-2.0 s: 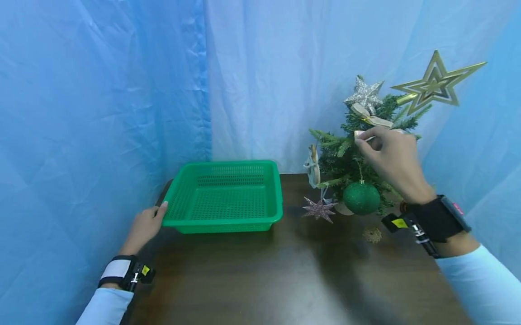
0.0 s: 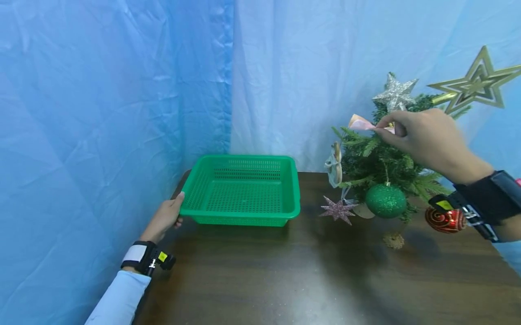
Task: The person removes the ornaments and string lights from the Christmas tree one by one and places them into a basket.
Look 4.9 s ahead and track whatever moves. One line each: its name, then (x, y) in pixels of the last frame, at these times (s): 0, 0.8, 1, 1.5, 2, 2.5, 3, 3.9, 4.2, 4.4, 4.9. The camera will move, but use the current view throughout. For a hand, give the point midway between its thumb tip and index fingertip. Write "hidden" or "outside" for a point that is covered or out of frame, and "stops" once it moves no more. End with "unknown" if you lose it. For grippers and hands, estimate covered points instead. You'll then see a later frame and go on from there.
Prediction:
shiny pink ribbon bow: (369, 126) (321, 143) (317, 148) (312, 155) (312, 158) (310, 161) (309, 167) (301, 173) (298, 176) (295, 178) (290, 181)
right hand: (376, 132) (326, 148) (321, 152) (317, 159) (315, 161) (314, 164) (312, 168) (304, 175) (299, 177) (298, 179) (295, 184)

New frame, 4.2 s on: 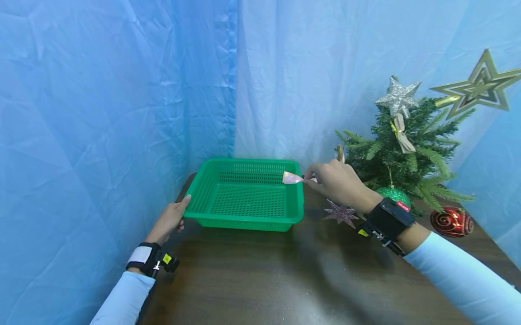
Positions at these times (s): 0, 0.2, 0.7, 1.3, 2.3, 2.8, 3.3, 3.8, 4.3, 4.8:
shiny pink ribbon bow: (299, 180) (297, 181) (293, 184) (289, 187) (284, 191) (283, 193) (281, 195) (277, 197) (276, 200) (273, 203)
right hand: (302, 180) (301, 182) (298, 186) (294, 190) (289, 193) (287, 195) (285, 196) (281, 198) (280, 202) (278, 203)

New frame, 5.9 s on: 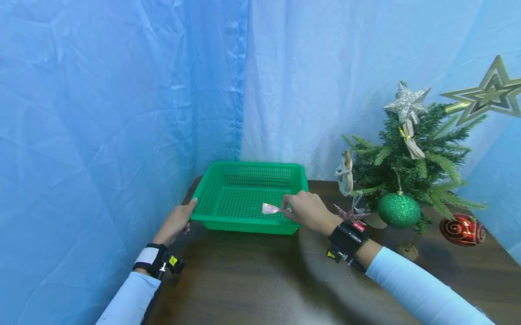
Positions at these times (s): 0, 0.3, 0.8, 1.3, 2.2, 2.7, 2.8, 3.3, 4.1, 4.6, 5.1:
beige ribbon bow: (411, 140) (411, 140) (411, 140) (411, 140) (411, 140) (411, 140) (411, 140) (410, 136) (408, 130) (411, 129) (418, 128)
right hand: (279, 210) (280, 210) (279, 212) (276, 214) (274, 217) (277, 209) (282, 200) (380, 132) (412, 144) (411, 137) (421, 135)

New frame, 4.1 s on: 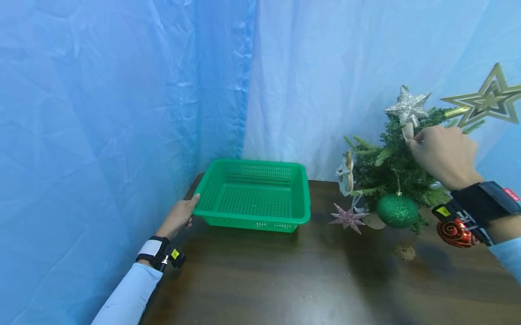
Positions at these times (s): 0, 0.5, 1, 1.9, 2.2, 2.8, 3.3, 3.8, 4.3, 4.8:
beige ribbon bow: (409, 133) (411, 131) (418, 131) (385, 136) (378, 138) (365, 145) (357, 149) (351, 153) (343, 159) (337, 163)
right hand: (412, 146) (411, 140) (421, 138) (389, 146) (382, 147) (369, 152) (362, 156) (355, 159) (347, 164) (341, 169)

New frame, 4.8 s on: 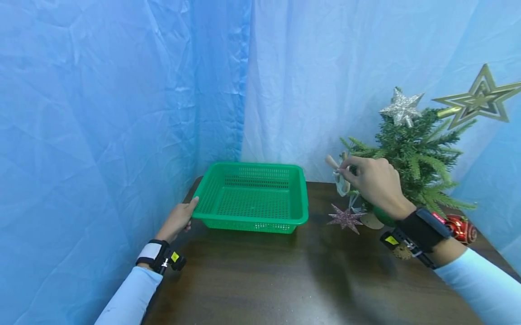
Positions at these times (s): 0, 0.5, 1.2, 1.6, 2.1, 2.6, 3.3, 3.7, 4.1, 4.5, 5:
beige ribbon bow: (333, 163) (326, 168) (316, 170) (308, 175) (301, 178) (296, 180) (284, 186) (278, 191) (273, 195) (270, 198) (266, 201)
right hand: (337, 170) (329, 173) (321, 177) (312, 180) (304, 182) (300, 185) (288, 190) (282, 194) (276, 198) (274, 201) (269, 203)

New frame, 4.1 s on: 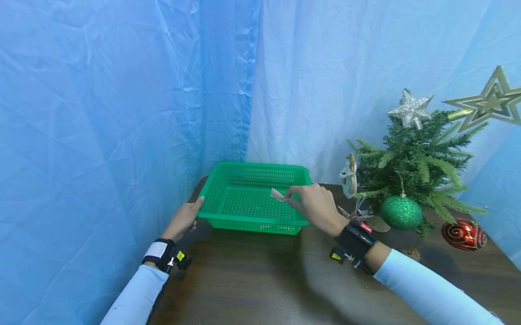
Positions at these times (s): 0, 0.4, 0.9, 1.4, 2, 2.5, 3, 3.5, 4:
beige ribbon bow: (278, 196) (275, 198) (272, 202) (267, 203) (262, 204) (257, 207) (253, 209) (249, 211) (251, 213)
right hand: (282, 199) (279, 202) (275, 204) (269, 205) (264, 205) (260, 207) (256, 209) (253, 210) (251, 211)

